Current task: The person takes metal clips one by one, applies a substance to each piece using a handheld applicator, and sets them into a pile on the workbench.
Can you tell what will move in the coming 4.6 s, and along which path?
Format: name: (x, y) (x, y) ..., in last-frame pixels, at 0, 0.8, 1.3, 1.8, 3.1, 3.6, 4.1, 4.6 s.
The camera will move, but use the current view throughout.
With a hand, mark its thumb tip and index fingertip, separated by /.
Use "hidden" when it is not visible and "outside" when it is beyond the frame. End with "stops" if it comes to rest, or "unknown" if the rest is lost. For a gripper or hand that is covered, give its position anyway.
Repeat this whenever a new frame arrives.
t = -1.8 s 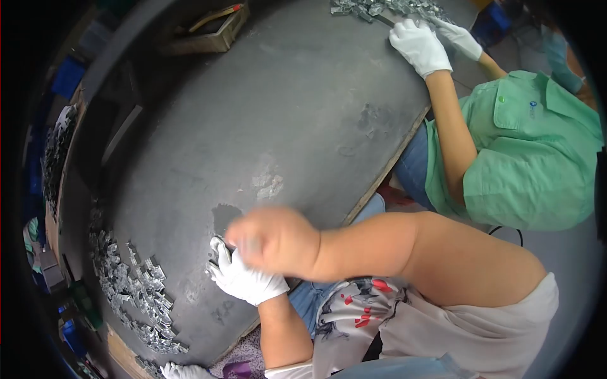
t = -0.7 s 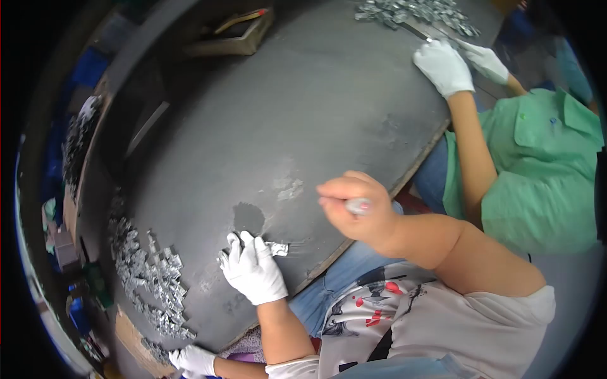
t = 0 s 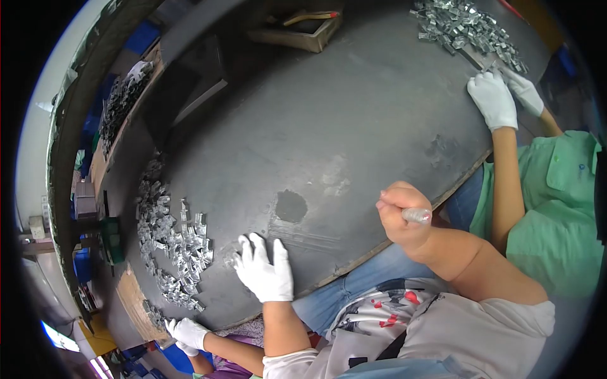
metal file-like applicator with wrapped handle: (414, 216) (388, 107) (356, 140) (345, 197) (325, 236) (322, 243) (322, 254) (326, 266)
silver metal clip: hidden (381, 107) (337, 188) (317, 234) hidden hidden hidden hidden
left hand: (270, 244)/(249, 236) (287, 254)/(271, 243) (289, 252)/(273, 243) (310, 246)/(291, 236) (304, 232)/(293, 224) stops
right hand: (378, 203)/(380, 197) (385, 125)/(388, 115) (348, 156)/(355, 146) (321, 221)/(327, 213) (300, 257)/(291, 249) (299, 238)/(293, 228) (298, 232)/(296, 223) (305, 259)/(303, 250)

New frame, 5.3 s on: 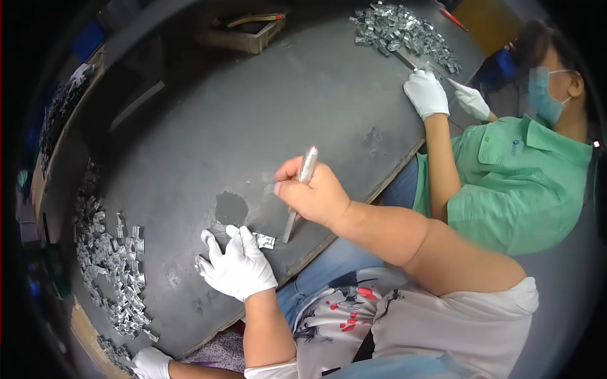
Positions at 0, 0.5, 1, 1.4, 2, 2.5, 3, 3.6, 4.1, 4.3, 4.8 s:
metal file-like applicator with wrapped handle: (301, 189) (252, 312) (340, 193) (323, 203) (339, 85) (262, 230) (286, 215) (271, 244) (284, 193) (290, 188) (299, 207)
silver metal clip: (264, 242) (265, 240) (200, 256) hidden hidden hidden hidden hidden hidden hidden hidden
silver metal clip: hidden hidden hidden (336, 89) (298, 165) (263, 243) hidden hidden (266, 227) stops
left hand: (243, 233)/(233, 234) (245, 238)/(234, 234) (195, 253)/(187, 250) (185, 246)/(164, 245) (263, 246)/(247, 234) (258, 244)/(232, 232) (250, 232)/(234, 224) (251, 224)/(239, 218) stops
right hand: (273, 187)/(274, 181) (246, 294)/(236, 278) (306, 208)/(306, 182) (330, 220)/(332, 197) (323, 94)/(332, 89) (259, 237)/(257, 221) (254, 234)/(250, 207) (250, 244)/(241, 227) (252, 218)/(243, 204) (256, 209)/(247, 193) (267, 217)/(258, 202)

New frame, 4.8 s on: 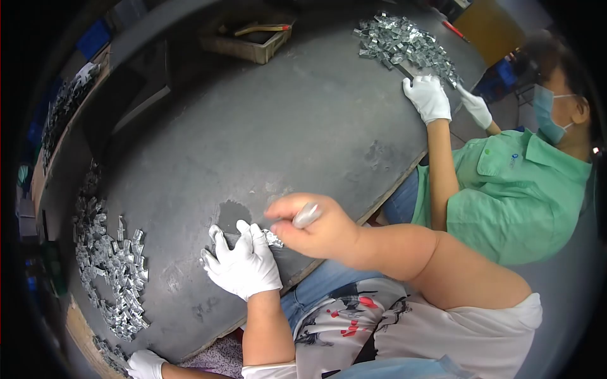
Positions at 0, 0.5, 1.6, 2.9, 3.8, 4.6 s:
metal file-like applicator with wrapped handle: (304, 217) (293, 198) (287, 195) (368, 207) (333, 205) (262, 147)
silver metal clip: (272, 238) (274, 238) (274, 238) (154, 277) stops
silver metal clip: hidden hidden hidden hidden (337, 89) (287, 178)
left hand: (254, 231)/(241, 226) (253, 231)/(241, 224) (252, 231)/(244, 234) (234, 272)/(221, 260) (260, 266)/(236, 253) (275, 252)/(242, 236)
right hand: (273, 226)/(264, 211) (281, 216)/(275, 207) (268, 205)/(263, 202) (335, 198)/(333, 191) (307, 200)/(308, 176) (267, 168)/(275, 163)

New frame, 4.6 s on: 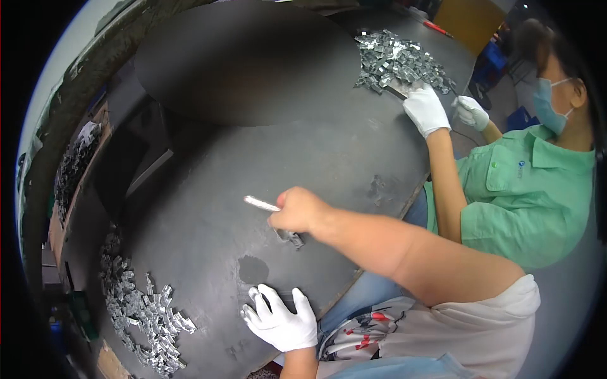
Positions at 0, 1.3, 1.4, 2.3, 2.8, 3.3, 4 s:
metal file-like applicator with wrapped handle: (267, 206) (306, 295) (307, 299) (334, 251) (314, 294) (318, 248) (374, 246)
silver metal clip: (292, 238) hidden hidden (302, 287) (303, 285) (304, 283) (227, 315)
left hand: (293, 296)/(261, 287) (282, 278)/(271, 269) (282, 278)/(271, 270) (283, 277)/(269, 269) (282, 277)/(271, 271) (281, 276)/(272, 273) (223, 314)/(213, 309)
right hand: (274, 226)/(281, 216) (286, 291)/(285, 284) (287, 290)/(286, 284) (300, 266)/(304, 257) (295, 275)/(293, 269) (294, 260)/(296, 260) (352, 265)/(362, 223)

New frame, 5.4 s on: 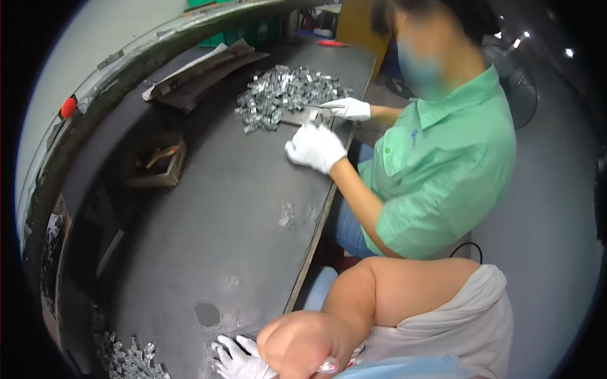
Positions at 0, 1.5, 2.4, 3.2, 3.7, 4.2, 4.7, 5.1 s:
metal file-like applicator with wrapped handle: (327, 366) (253, 267) (235, 353) (242, 326) (231, 296) (233, 332) (266, 286) (265, 279)
silver metal clip: hidden (223, 311) hidden (244, 332) (247, 331) (247, 331) (248, 331) (230, 342)
left hand: (237, 340)/(217, 339) (215, 322)/(205, 322) (234, 334)/(222, 328) (230, 333)/(218, 330) (231, 332)/(220, 330) (231, 335)/(223, 332) (225, 333)/(222, 333) (206, 342)/(201, 341)
right hand: outside (231, 283)/(229, 272) (220, 351)/(210, 345) (228, 337)/(218, 329) (217, 298)/(211, 287) (217, 342)/(212, 337) (244, 291)/(236, 287) (244, 284)/(238, 280)

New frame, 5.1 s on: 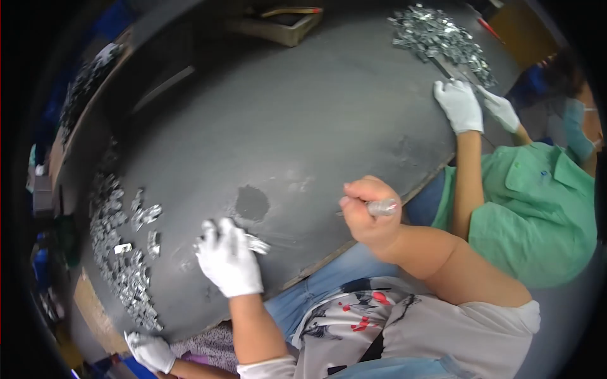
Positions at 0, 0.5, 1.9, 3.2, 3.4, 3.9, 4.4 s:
metal file-like applicator with wrapped handle: (377, 208) (378, 211) (366, 208) (344, 180) (374, 209) (363, 223) (272, 270)
silver metal clip: (256, 244) (163, 239) stops
silver metal clip: hidden hidden (403, 120) (330, 229) (309, 213) (284, 257) hidden
left hand: (232, 235)/(225, 230) (258, 246)/(241, 237) (267, 250)/(246, 240) (264, 234)/(244, 225) (279, 200)/(263, 192) (258, 243)/(245, 235) (267, 242)/(252, 231)
right hand: (342, 198)/(344, 191) (342, 200)/(347, 194) (350, 206)/(355, 194) (310, 196)/(318, 193) (341, 209)/(357, 210) (326, 231)/(330, 221) (253, 265)/(246, 257)

